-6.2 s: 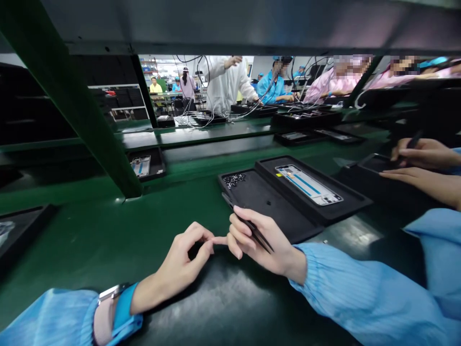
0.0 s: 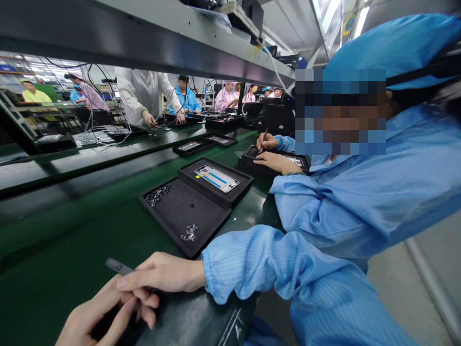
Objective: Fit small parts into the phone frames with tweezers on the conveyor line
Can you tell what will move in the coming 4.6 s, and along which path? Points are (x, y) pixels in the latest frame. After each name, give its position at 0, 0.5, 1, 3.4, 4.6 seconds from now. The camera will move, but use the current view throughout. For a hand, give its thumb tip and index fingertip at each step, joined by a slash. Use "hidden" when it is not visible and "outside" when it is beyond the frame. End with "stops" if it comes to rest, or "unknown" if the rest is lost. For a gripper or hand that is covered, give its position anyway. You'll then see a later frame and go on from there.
black tweezers: (124, 270) (123, 269) (123, 270) hidden (175, 190)
black tray with phone frame: (192, 147) (192, 147) (192, 147) (162, 163) outside
right hand: (118, 285)/(144, 296) (116, 285)/(143, 295) (109, 288)/(142, 297) (136, 175)/(139, 170) (166, 202)/(173, 202)

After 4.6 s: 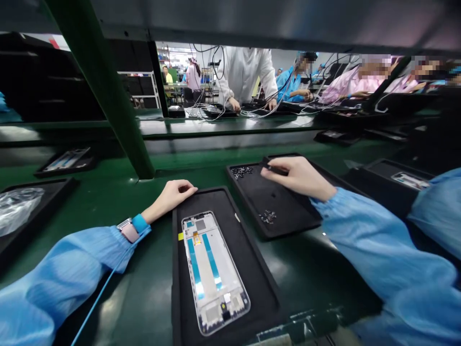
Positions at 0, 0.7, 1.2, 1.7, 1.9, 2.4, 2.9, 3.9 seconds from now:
black tweezers: (274, 168) (261, 174) (248, 169) (244, 173) (245, 174) (224, 205) (220, 216) (221, 212)
black tray with phone frame: (218, 269) (223, 270) (223, 267) (223, 267) (224, 267) (228, 270) stops
left hand: (197, 188)/(194, 194) (206, 193)/(201, 195) (207, 193)/(202, 196) (208, 194)/(202, 196) (207, 194)/(202, 197) (206, 198)/(208, 202) (208, 212)/(205, 222) (206, 213)/(205, 220)
right hand: (262, 175)/(264, 179) (255, 175)/(255, 178) (243, 172)/(241, 174) (238, 178)/(236, 178) (238, 178)/(237, 178) (222, 200)/(215, 202) (221, 211)/(208, 216) (211, 214)/(207, 215)

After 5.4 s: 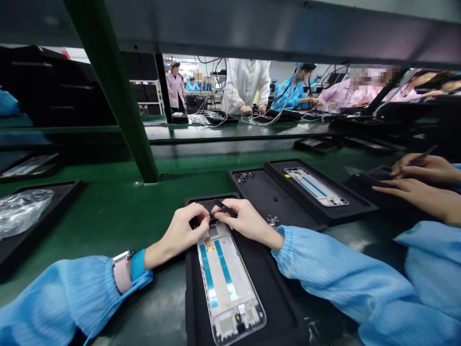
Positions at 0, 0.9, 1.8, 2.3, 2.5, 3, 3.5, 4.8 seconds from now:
black tweezers: (224, 209) (215, 225) (213, 202) (214, 209) (214, 213) (211, 220) (209, 223) (230, 190)
left hand: (205, 218)/(208, 224) (196, 207)/(199, 209) (198, 213)/(201, 216) (191, 219)/(196, 214) (188, 226)/(196, 220) (190, 229)/(201, 224) (190, 228)/(202, 224) (194, 228)/(201, 226)
right hand: (214, 214)/(212, 216) (223, 223)/(206, 226) (204, 209)/(206, 212) (206, 213)/(209, 217) (209, 220)/(211, 223) (211, 224)/(209, 224) (211, 226)/(208, 225) (217, 185)/(215, 206)

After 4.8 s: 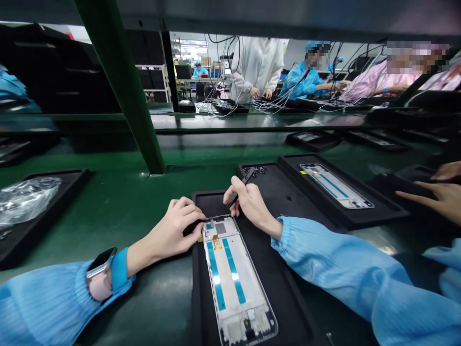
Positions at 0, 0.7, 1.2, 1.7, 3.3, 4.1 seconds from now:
black tweezers: (241, 185) (225, 196) (224, 199) (226, 194) (230, 184) (224, 195)
black tray with phone frame: (240, 272) (240, 272) (240, 272) (240, 272) hidden (192, 140)
right hand: (227, 180)/(223, 202) (212, 209)/(215, 210) (211, 209)/(214, 212) (213, 203)/(217, 207) (223, 181)/(225, 185) (209, 202)/(214, 206)

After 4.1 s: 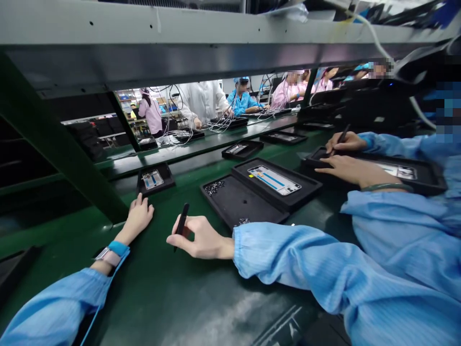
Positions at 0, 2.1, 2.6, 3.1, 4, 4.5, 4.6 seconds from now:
black tweezers: (181, 225) hidden hidden hidden (229, 180) stops
black tray with phone frame: (155, 179) (128, 189) stops
black tray with phone frame: (241, 150) hidden (161, 193) (189, 288) (204, 293) stops
left hand: (151, 205)/(151, 200) (180, 213)/(185, 208) (144, 196)/(145, 198) (155, 229)/(156, 224) (164, 232)/(169, 230) stops

